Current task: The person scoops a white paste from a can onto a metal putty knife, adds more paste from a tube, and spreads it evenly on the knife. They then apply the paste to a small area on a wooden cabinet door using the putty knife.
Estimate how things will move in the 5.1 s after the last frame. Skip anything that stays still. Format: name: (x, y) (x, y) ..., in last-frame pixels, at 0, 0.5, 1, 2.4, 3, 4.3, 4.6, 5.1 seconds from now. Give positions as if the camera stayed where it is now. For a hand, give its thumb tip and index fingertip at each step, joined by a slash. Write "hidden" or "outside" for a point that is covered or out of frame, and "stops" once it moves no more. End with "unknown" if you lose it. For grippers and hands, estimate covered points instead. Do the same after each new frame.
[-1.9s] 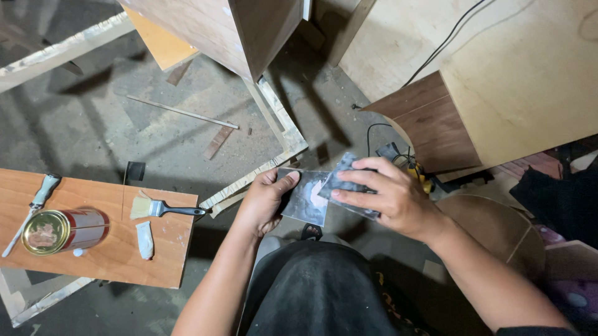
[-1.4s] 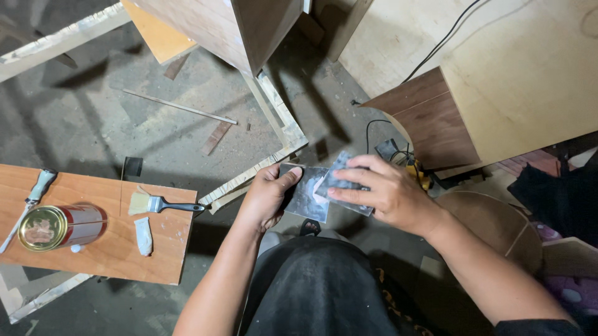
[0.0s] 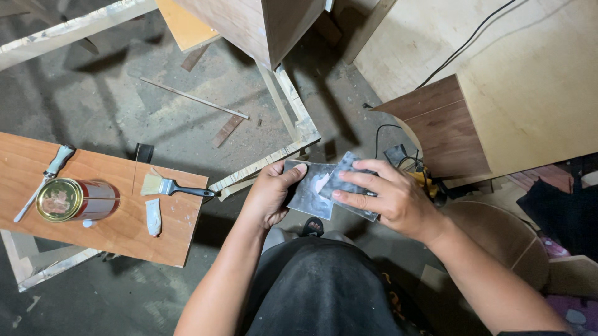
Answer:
rectangular metal putty scraper: (310, 190) (316, 190) (315, 193) (317, 186) (315, 196) (333, 184) (332, 180) (324, 193)
rectangular metal putty scraper: (351, 187) (361, 183) (361, 182) (369, 180) (345, 181) (365, 198) (377, 180) (377, 190)
left hand: (309, 167)/(309, 171) (310, 169)/(311, 173) (309, 169)/(310, 173) (308, 168)/(314, 160) (308, 174)/(313, 174) (321, 162)/(326, 163) (318, 157)/(324, 157) (314, 168)/(319, 167)
right hand: (354, 203)/(335, 196) (361, 200)/(345, 193) (361, 194)/(343, 190) (372, 181)/(366, 171) (349, 178)/(344, 175) (362, 206)/(349, 203) (370, 183)/(368, 168) (376, 186)/(382, 170)

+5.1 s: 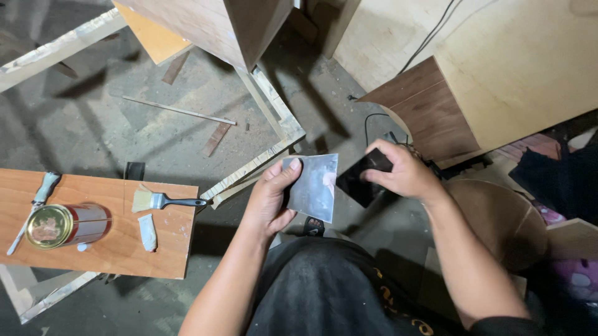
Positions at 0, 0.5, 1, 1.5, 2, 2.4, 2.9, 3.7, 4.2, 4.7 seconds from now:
rectangular metal putty scraper: (312, 187) (315, 188) (311, 192) (305, 177) (310, 172) (309, 178) (310, 181) (306, 184) (303, 179) (305, 178)
rectangular metal putty scraper: (364, 177) (370, 162) (355, 180) (353, 170) (355, 171) (354, 173) (349, 180) (350, 178) (347, 182) (351, 177)
left hand: (299, 163)/(304, 161) (306, 168)/(311, 165) (306, 175)/(309, 176) (291, 162)/(295, 165) (300, 155)/(304, 156) (299, 161)/(303, 162) (304, 164)/(306, 164) (300, 167)/(303, 167) (297, 162)/(299, 161) (298, 161)/(301, 162)
right hand: (363, 173)/(367, 157) (370, 159)/(372, 142) (352, 177)/(353, 165) (353, 171)/(359, 169) (359, 178)/(335, 175) (362, 185)/(338, 182) (353, 194)/(333, 190) (352, 196)/(336, 191) (346, 198)/(331, 198) (350, 195)/(339, 191)

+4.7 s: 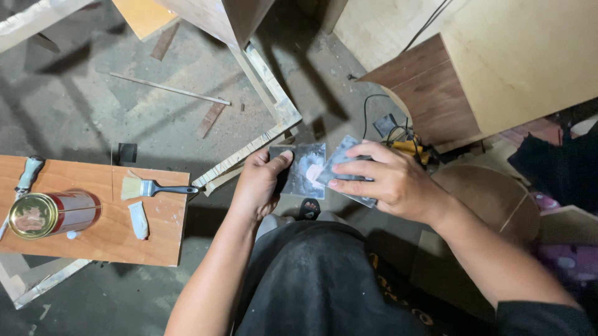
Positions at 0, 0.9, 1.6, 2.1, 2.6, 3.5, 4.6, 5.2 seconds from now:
rectangular metal putty scraper: (301, 170) (300, 163) (311, 147) (316, 160) (296, 163) (297, 155) (229, 147) (205, 150)
rectangular metal putty scraper: (349, 171) (346, 161) (354, 141) (365, 127) (359, 137) (326, 160) (304, 80) (264, 60)
left hand: (293, 152)/(296, 152) (295, 145)/(297, 145) (297, 133)/(299, 131) (303, 140)/(306, 134) (285, 146)/(289, 139) (281, 145)/(285, 146) (214, 137)/(217, 136) (190, 138)/(195, 139)
right hand: (347, 190)/(336, 185) (347, 179)/(331, 176) (355, 151)/(337, 145) (370, 125)/(366, 111) (359, 134)/(357, 121) (342, 157)/(322, 160) (300, 81)/(298, 66) (264, 61)/(265, 57)

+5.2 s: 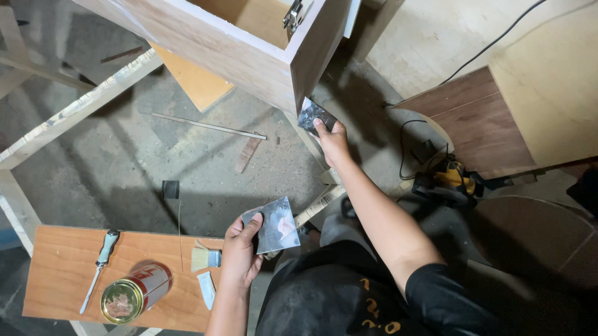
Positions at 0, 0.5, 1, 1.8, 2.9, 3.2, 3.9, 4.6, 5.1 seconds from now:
rectangular metal putty scraper: (273, 226) (276, 221) (273, 215) (268, 222) (270, 217) (269, 216) (263, 218) (263, 215) (259, 193)
rectangular metal putty scraper: (316, 118) (302, 115) (316, 124) (299, 108) (301, 121) (314, 111) (291, 124) (297, 111) (304, 174)
left hand: (258, 215)/(262, 215) (262, 210)/(265, 212) (259, 205)/(261, 206) (255, 210)/(257, 210) (256, 206)/(257, 207) (256, 204)/(256, 207) (249, 207)/(253, 204) (250, 203)/(251, 208) (242, 181)/(244, 179)
right hand: (316, 119)/(316, 114) (298, 123)/(295, 111) (311, 133)/(311, 125) (293, 121)/(300, 95) (304, 130)/(301, 111) (315, 121)/(315, 103) (287, 136)/(292, 108) (297, 123)/(296, 101) (318, 177)/(299, 172)

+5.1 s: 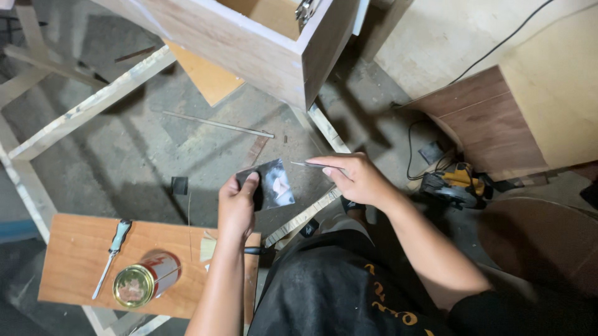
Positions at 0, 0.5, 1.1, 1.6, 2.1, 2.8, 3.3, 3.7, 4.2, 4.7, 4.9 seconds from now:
rectangular metal putty scraper: (268, 186) (275, 177) (248, 170) (257, 182) (258, 180) (249, 186) (264, 178) (261, 186) (256, 188) stops
rectangular metal putty scraper: (313, 165) (307, 181) (346, 102) (322, 91) (296, 122) (318, 92) (360, 74) (323, 83) (298, 106) (322, 85) (321, 82)
left hand: (252, 174)/(254, 172) (260, 166)/(263, 168) (229, 163)/(232, 161) (242, 172)/(243, 173) (243, 167)/(245, 169) (233, 177)/(236, 176) (250, 167)/(251, 166) (247, 176)/(248, 177) (241, 176)/(243, 177) (236, 177)/(238, 177) (237, 179)/(238, 180)
right hand: (327, 169)/(309, 163) (324, 183)/(296, 185) (343, 110)/(342, 91) (322, 98)/(321, 80) (298, 128)/(290, 104) (316, 97)/(315, 91) (362, 85)/(360, 69) (324, 94)/(325, 72) (307, 113)/(313, 88) (318, 88)/(322, 81) (318, 85)/(317, 77)

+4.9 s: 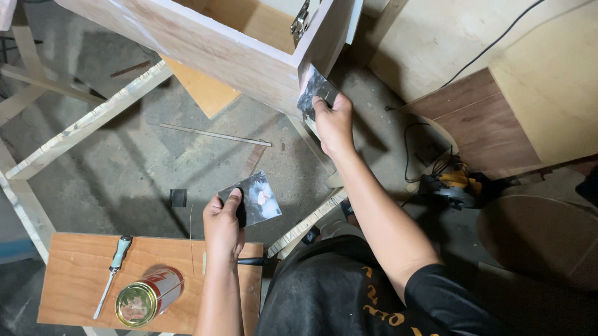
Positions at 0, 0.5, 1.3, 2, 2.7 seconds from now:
rectangular metal putty scraper: (316, 91) (342, 84) (325, 110) (317, 82) (339, 134)
right hand: (314, 95)/(312, 87) (343, 96)/(344, 73) (327, 114)/(333, 102) (311, 79)/(310, 73) (341, 138)/(345, 137)

